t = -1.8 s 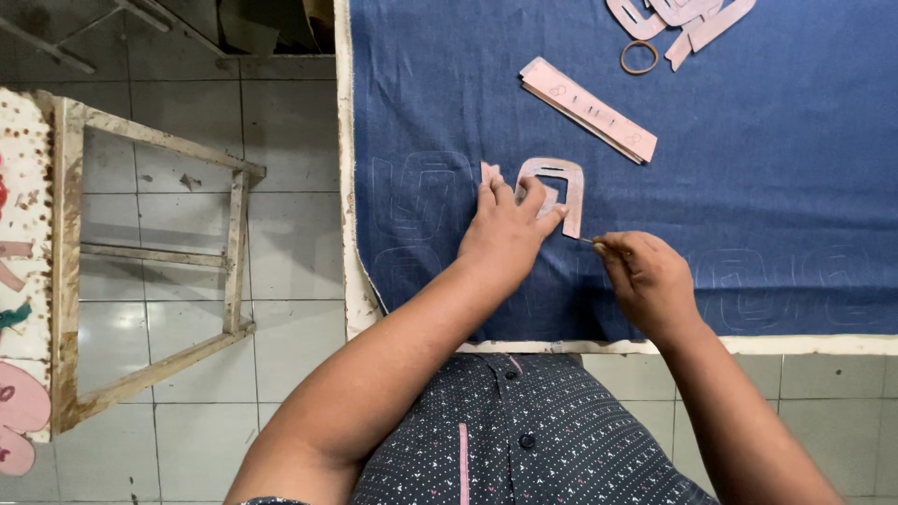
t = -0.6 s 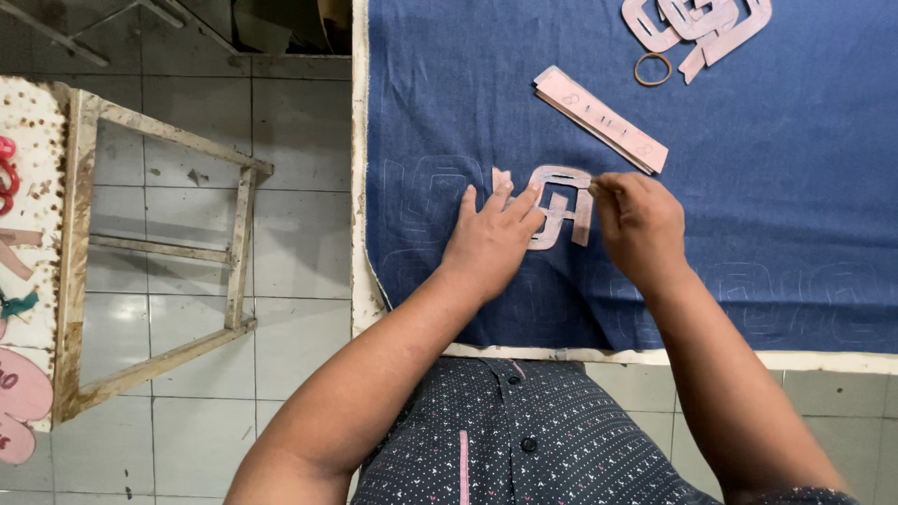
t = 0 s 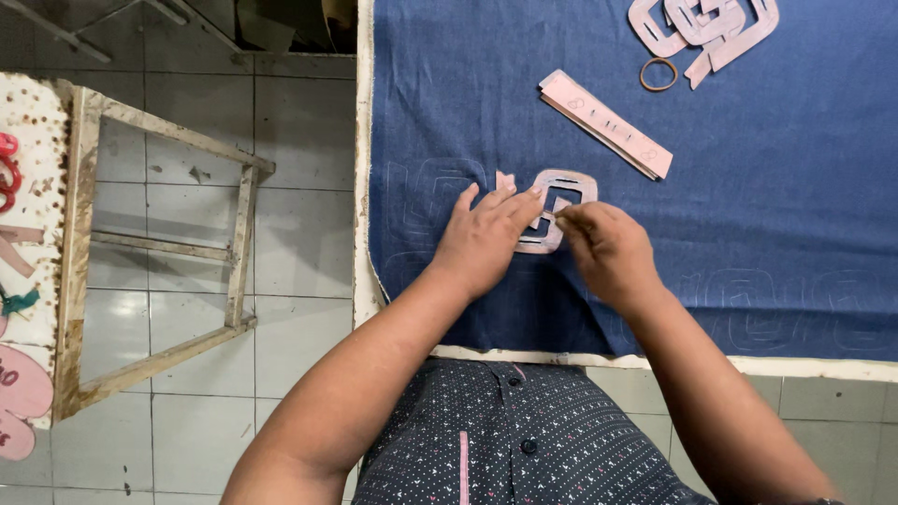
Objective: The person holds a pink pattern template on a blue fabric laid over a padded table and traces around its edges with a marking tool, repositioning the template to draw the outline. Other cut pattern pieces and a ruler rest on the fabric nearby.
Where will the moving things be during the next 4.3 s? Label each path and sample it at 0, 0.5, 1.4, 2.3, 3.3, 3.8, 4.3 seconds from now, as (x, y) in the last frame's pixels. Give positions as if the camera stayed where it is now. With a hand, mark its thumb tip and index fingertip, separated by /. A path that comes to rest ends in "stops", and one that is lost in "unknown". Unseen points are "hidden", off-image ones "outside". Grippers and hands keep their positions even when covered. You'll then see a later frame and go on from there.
pink interlocking pattern template: (547, 212) (547, 212) (546, 212) (541, 210) (611, 191) (627, 201) (623, 203)
thin marking tool: (557, 216) (551, 239) (544, 247) (590, 176) hidden hidden hidden
left hand: (515, 226)/(536, 201) (509, 224)/(533, 188) (510, 230)/(538, 193) (521, 228)/(534, 209) (531, 256)/(532, 222) (580, 256)/(558, 209) (582, 246)/(572, 209)
right hand: (561, 224)/(565, 218) (556, 246)/(558, 240) (549, 258)/(550, 251) (604, 173)/(607, 170) (636, 215)/(653, 215) (632, 216)/(636, 179) (663, 229)/(685, 189)

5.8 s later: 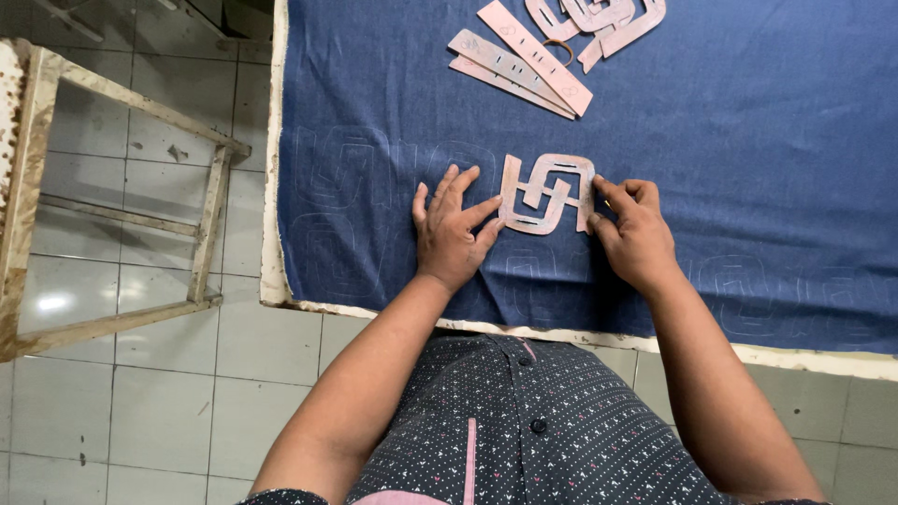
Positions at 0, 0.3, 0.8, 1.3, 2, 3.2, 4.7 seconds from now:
thin marking tool: hidden hidden (606, 204) (605, 204) (548, 169) (531, 157) (567, 189)
left hand: (502, 226)/(500, 205) (502, 226)/(501, 204) (499, 226)/(500, 203) (500, 225)/(500, 201) (523, 237)/(509, 198) (516, 213)/(520, 206) (518, 219)/(542, 196)
right hand: (595, 220)/(599, 181) (596, 220)/(599, 181) (596, 220)/(598, 180) (597, 221)/(599, 181) (561, 184)/(558, 170) (535, 157)/(538, 157) (574, 188)/(579, 185)

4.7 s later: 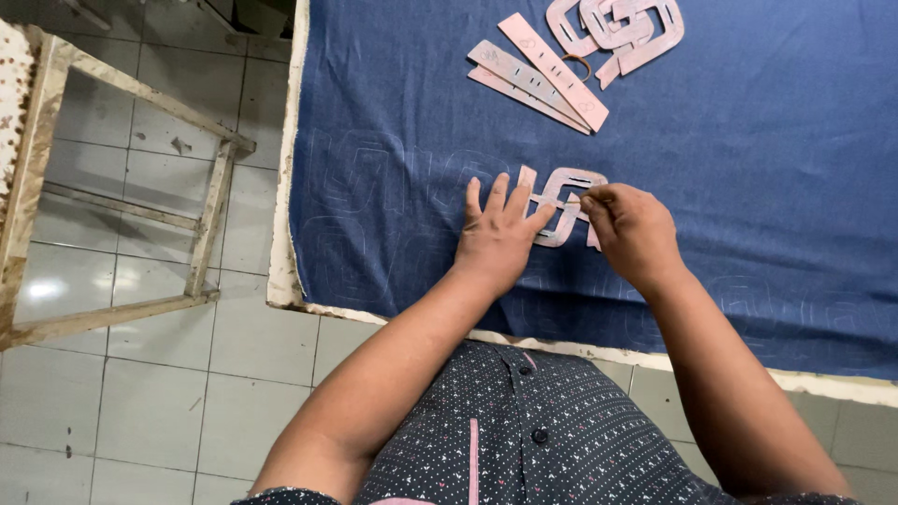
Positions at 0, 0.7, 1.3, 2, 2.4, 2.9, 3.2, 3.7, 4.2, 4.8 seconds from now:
thin marking tool: (577, 202) (592, 205) (574, 240) (524, 234) (544, 202) (547, 198) (552, 190) (577, 166) (613, 223) (606, 253)
left hand: (526, 229)/(551, 208) (526, 230)/(550, 208) (513, 222)/(526, 206) (519, 249)/(521, 213) (523, 230)/(525, 209) (521, 226)/(525, 210) (537, 232)/(541, 214) (550, 233)/(578, 215) (554, 239)/(585, 225) (546, 241)/(581, 225)
right hand: (584, 202)/(588, 199) (599, 211)/(603, 206) (581, 251)/(581, 248) (531, 241)/(529, 235) (551, 206)/(556, 202) (553, 201)/(560, 196) (558, 192)/(562, 184) (584, 168)/(587, 163) (619, 227)/(624, 223) (613, 258)/(619, 254)

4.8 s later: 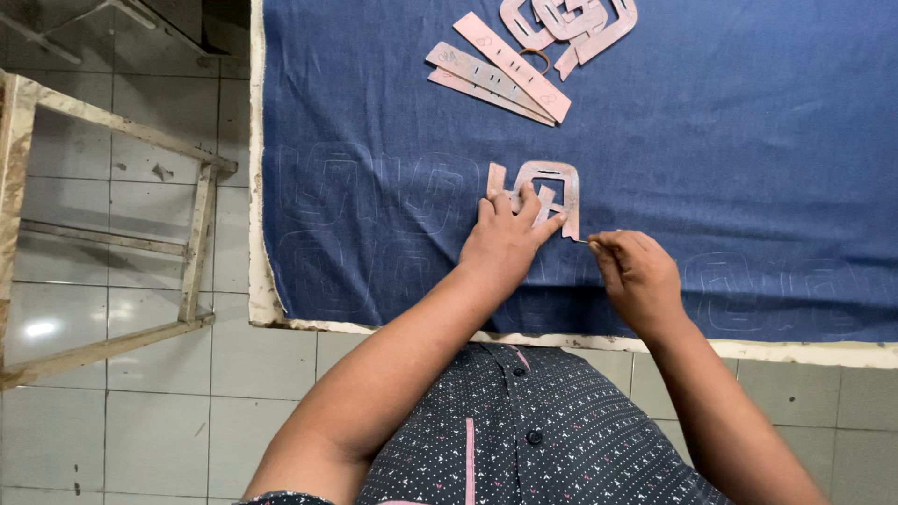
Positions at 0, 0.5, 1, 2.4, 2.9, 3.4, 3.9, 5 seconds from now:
pink interlocking pattern template: (532, 202) (533, 201) (533, 202) (534, 203) (535, 202) (535, 203) (532, 203) (572, 203)
thin marking tool: (585, 241) (575, 229) (575, 203) (539, 221) (527, 226) (537, 233) (550, 172) hidden
left hand: (527, 235)/(561, 216) (522, 228)/(531, 202) (518, 229)/(532, 202) (500, 221)/(519, 186) (500, 219)/(519, 184) (499, 223)/(526, 195) (513, 223)/(524, 206) (478, 230)/(482, 201)
right hand: (593, 245)/(598, 241) (579, 232)/(584, 226) (582, 199)/(587, 196) (544, 230)/(545, 221) (531, 232)/(537, 226) (542, 239)/(548, 236) (561, 175)/(562, 169) (591, 200)/(614, 188)

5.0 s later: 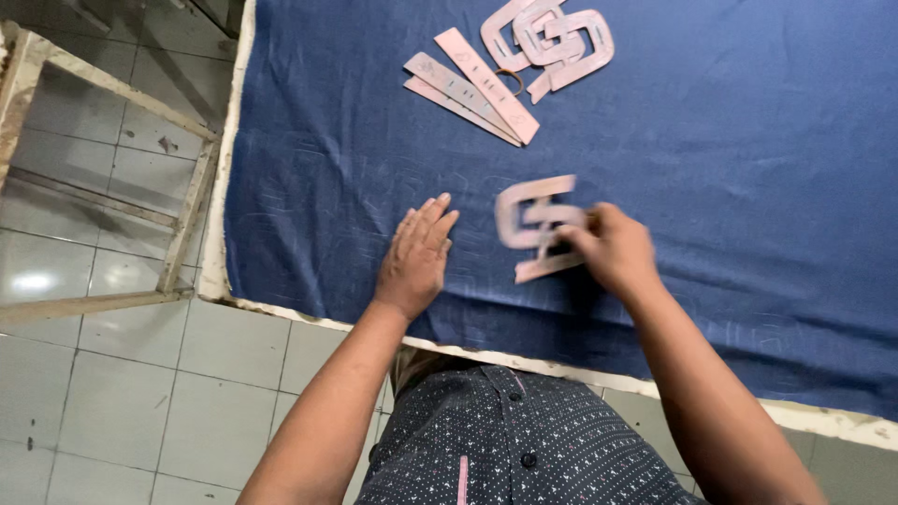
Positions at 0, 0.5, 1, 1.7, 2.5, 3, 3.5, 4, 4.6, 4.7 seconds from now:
pink interlocking pattern template: (544, 227) (577, 231) stops
thin marking tool: hidden hidden hidden hidden hidden hidden hidden hidden (621, 235) (594, 209)
left hand: (445, 240)/(453, 213) (535, 261)/(524, 224) (536, 259)/(532, 211) (527, 264)/(534, 215) (530, 259)/(535, 211) (528, 260)/(536, 213) (532, 262)/(536, 212) (532, 262)/(537, 213) (539, 265)/(538, 245) (554, 266)/(542, 229)
right hand: (562, 227)/(588, 218) (605, 258)/(620, 223) (624, 272)/(636, 240) (625, 272)/(632, 238) (623, 271)/(629, 236) (623, 271)/(629, 236) (621, 272)/(628, 237) (622, 271)/(629, 238) (620, 243)/(619, 229) (601, 226)/(596, 215)

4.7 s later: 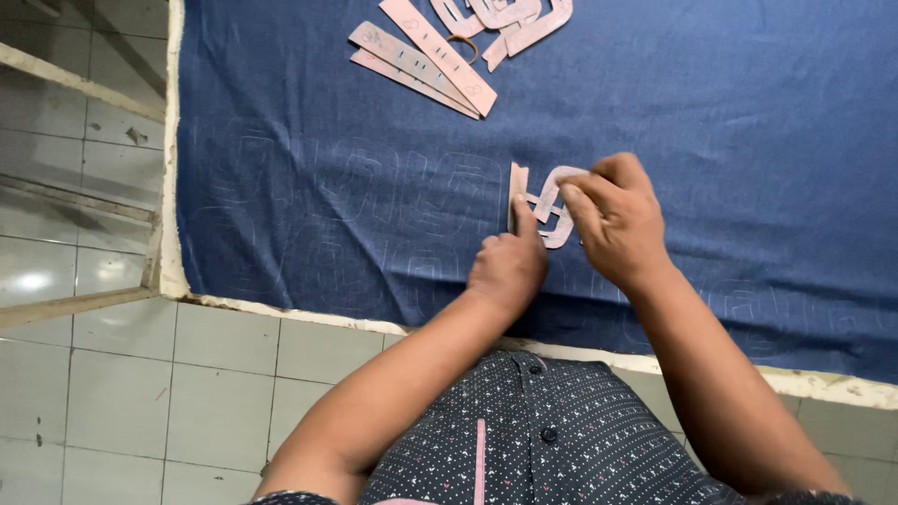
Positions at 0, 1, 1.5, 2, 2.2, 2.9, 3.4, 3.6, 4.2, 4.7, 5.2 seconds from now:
thin marking tool: (563, 180) (523, 161) (537, 164) (540, 190) (540, 199) (568, 211) (578, 196) (579, 193) (596, 217) (557, 252) (556, 250)
left hand: (531, 239)/(517, 202) (523, 231)/(525, 214) (519, 228)/(522, 214) (517, 227)/(519, 217) (517, 227)/(516, 219) (520, 236)/(540, 211) (518, 241)/(546, 211) (523, 239)/(561, 213) (524, 237)/(564, 219) (520, 236)/(558, 216) (507, 245)/(515, 210)
right hand: (570, 197)/(565, 186) (526, 157)/(529, 155) (542, 163)/(549, 161) (548, 193)/(550, 185) (549, 202)/(550, 198) (573, 218)/(579, 212) (581, 197)/(586, 194) (584, 196)/(590, 193) (599, 228)/(600, 221) (566, 262)/(568, 254) (557, 258)/(560, 252)

